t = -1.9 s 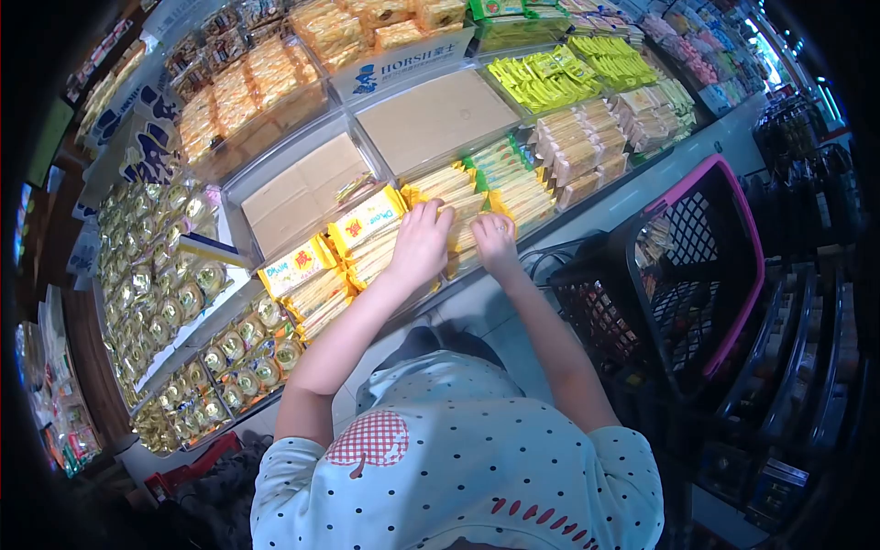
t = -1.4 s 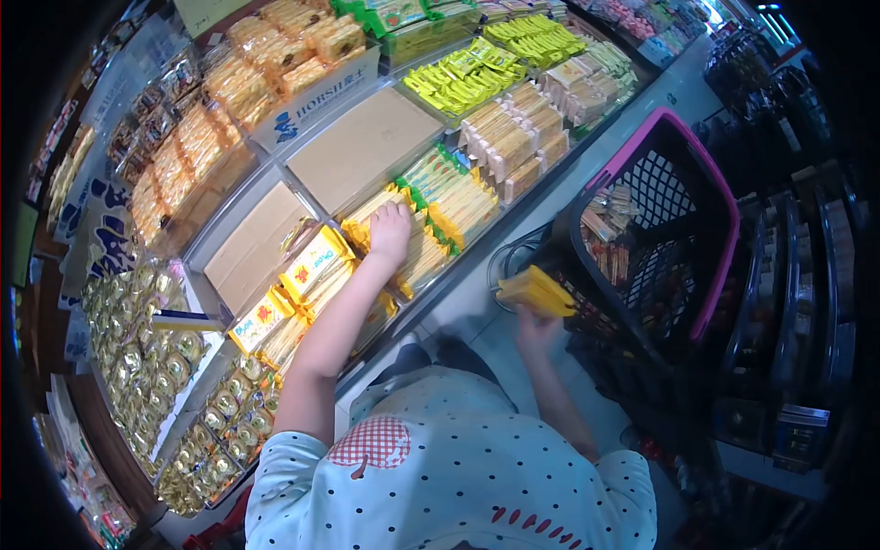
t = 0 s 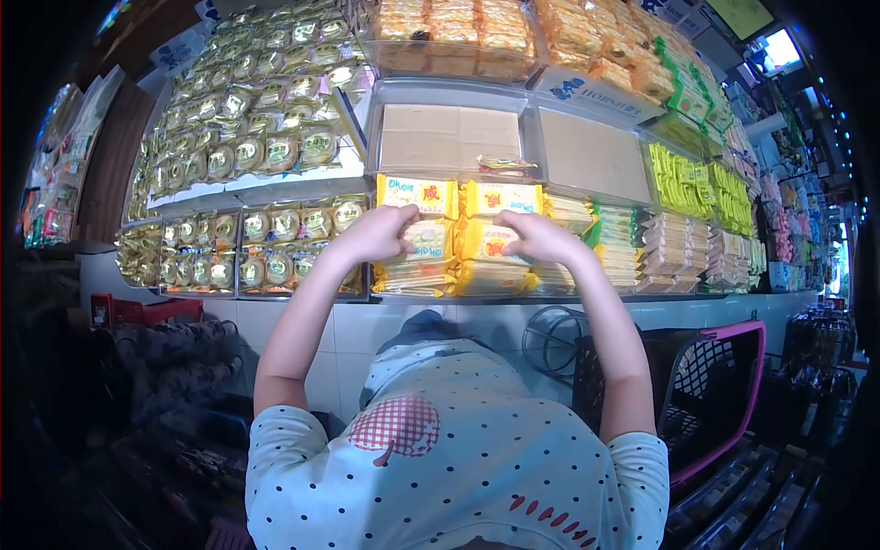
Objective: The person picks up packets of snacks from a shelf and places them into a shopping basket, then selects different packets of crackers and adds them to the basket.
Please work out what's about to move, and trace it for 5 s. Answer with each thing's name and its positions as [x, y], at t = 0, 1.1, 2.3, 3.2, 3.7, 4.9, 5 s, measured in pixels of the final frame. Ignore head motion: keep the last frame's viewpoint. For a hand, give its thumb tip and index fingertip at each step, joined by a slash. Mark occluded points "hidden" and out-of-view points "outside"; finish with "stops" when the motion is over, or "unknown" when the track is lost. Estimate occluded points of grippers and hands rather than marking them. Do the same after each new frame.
left hand: [410, 249]/[413, 222] [415, 292]/[426, 273] [397, 300]/[414, 285] [397, 312]/[407, 292] [408, 304]/[416, 283] [388, 297]/[399, 278] [390, 292]/[399, 274]
right hand: [505, 249]/[499, 224] [508, 255]/[498, 232] [504, 259]/[498, 227] [438, 279]/[441, 268] [441, 275]/[443, 260] [427, 281]/[425, 265] [434, 284]/[427, 267]

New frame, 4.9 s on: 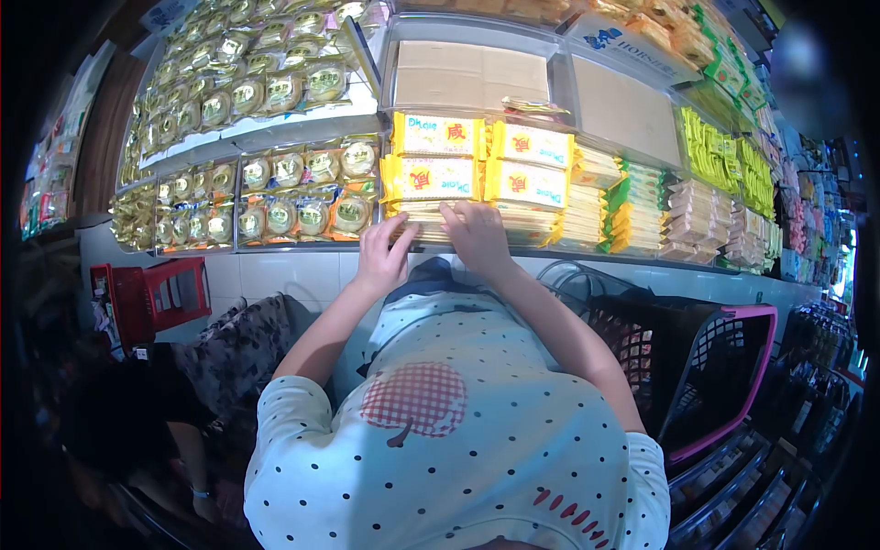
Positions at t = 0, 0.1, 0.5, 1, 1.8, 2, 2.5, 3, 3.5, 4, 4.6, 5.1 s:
black shopping basket with pink rim: [687, 371] [687, 371] [687, 371] [687, 371] [687, 371] [687, 371] [720, 370] [695, 363] [700, 365] [693, 359] stops
bunch of clear cracker packets: hidden hidden hidden hidden hidden hidden [676, 327] [676, 327] [676, 327] [677, 327] [699, 337] [747, 375]
left hand: [403, 246]/[416, 226] [405, 241]/[416, 222] [408, 236]/[423, 219] [446, 241]/[470, 226] [537, 273]/[553, 272] [581, 287]/[596, 286] [652, 303]/[663, 303] [651, 255]/[668, 243] [653, 258]/[670, 248] [653, 264]/[673, 251] [713, 300]/[725, 298] [740, 381]/[756, 351]
right hand: [447, 229]/[446, 212] [454, 233]/[448, 214] [494, 261]/[491, 245] [559, 256]/[566, 243] [596, 239]/[603, 230] [627, 271]/[637, 263] [718, 415]/[730, 410] [711, 426]/[723, 426] [711, 416]/[725, 412] [675, 341]/[681, 332] [701, 344]/[696, 339] [748, 399]/[755, 368]

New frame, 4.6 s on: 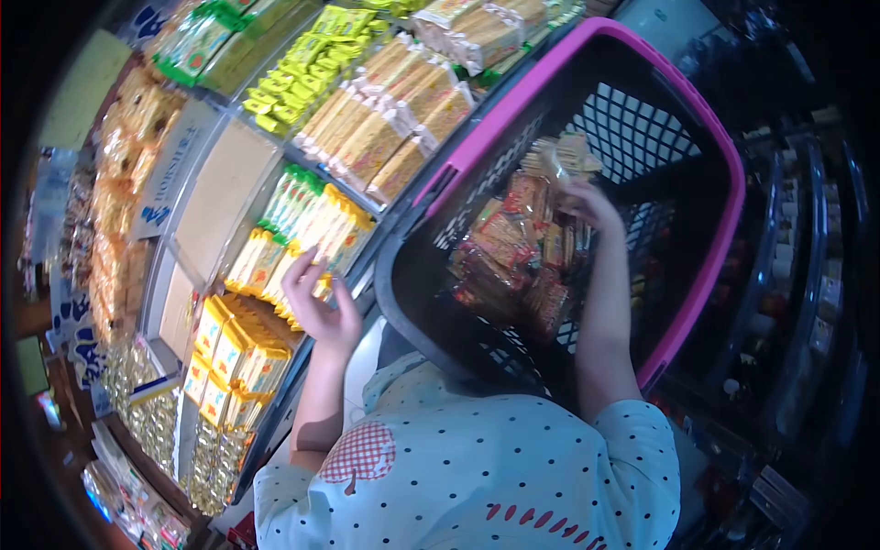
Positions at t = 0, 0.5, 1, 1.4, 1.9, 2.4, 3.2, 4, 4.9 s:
bunch of clear cracker packets: [557, 181] [465, 315] [272, 293] [272, 292] [266, 299] [283, 297] [260, 269] [276, 277] [276, 277]
bunch of clear cracker packets: [578, 158] [578, 158] [578, 158] [570, 156] [558, 136] [578, 148] [646, 136] [285, 328] [279, 299]
left hand: [334, 274]/[323, 262] [473, 332]/[439, 247] [264, 307]/[268, 271] [276, 296]/[270, 271] [282, 306]/[264, 286] [287, 312]/[271, 300] [261, 284]/[256, 272] [221, 327]/[211, 314] [257, 319]/[236, 309]
right hand: [566, 186]/[561, 182] [535, 345]/[479, 275] [618, 128]/[618, 128] [569, 140]/[579, 152] [546, 137]/[560, 143] [594, 146]/[591, 151] [671, 150]/[674, 149] [285, 338]/[288, 311] [303, 314]/[294, 302]

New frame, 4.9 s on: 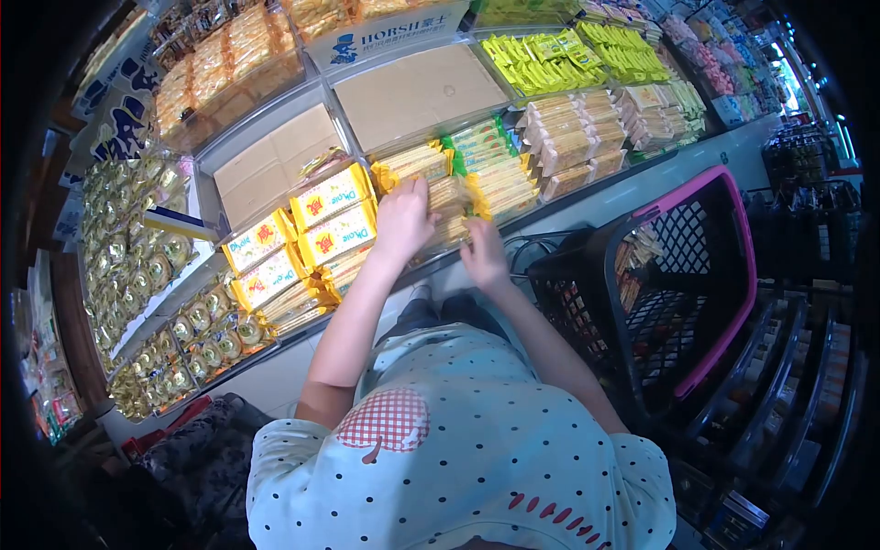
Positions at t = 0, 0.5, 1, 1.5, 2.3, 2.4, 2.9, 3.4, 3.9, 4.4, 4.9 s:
bunch of clear cracker packets: [447, 213] [432, 200] [431, 200] [434, 207] stops
bunch of clear cracker packets: hidden hidden hidden hidden [692, 255] [692, 255] [654, 246] [654, 238] [660, 244] [720, 229] [651, 208]
left hand: [438, 215]/[424, 192] [425, 198]/[425, 180] [425, 192]/[423, 170] [424, 205]/[419, 180] [584, 230]/[594, 213] [593, 240]/[603, 227] [623, 266]/[634, 252] [616, 265]/[616, 260] [619, 268]/[621, 261] [656, 241]/[657, 225] [659, 204]/[639, 184]
right hand: [469, 239]/[471, 223] [443, 225]/[440, 209] [442, 216]/[437, 206] [442, 200]/[442, 189] [712, 293]/[720, 283] [710, 281]/[712, 279] [654, 253]/[655, 264] [645, 232]/[656, 255] [660, 245]/[659, 249] [723, 242]/[718, 225] [704, 265]/[709, 224]

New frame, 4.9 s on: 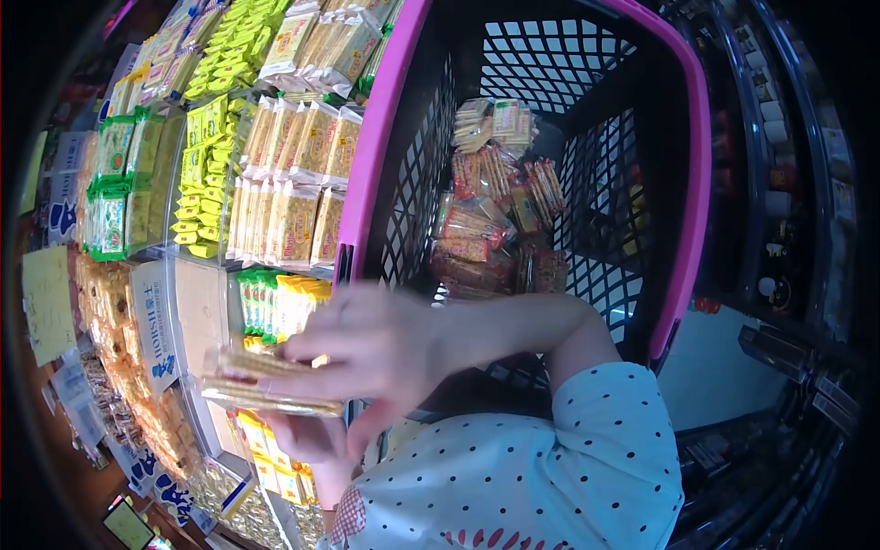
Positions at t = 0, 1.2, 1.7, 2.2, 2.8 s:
bunch of clear cracker packets: [272, 384] [263, 420] [265, 416] [288, 389] [282, 401]
clear cracker packet with green label: [510, 122] [517, 122] [573, 122] [610, 81] [155, 310]
left hand: [251, 418]/[255, 348] [251, 435]/[245, 413] [276, 423]/[255, 415] [303, 398]/[285, 382] [302, 409]/[279, 402]
right hand: [345, 438]/[282, 378] [522, 126]/[548, 122] [586, 122]/[573, 118] [612, 93]/[639, 80] [201, 402]/[143, 320]

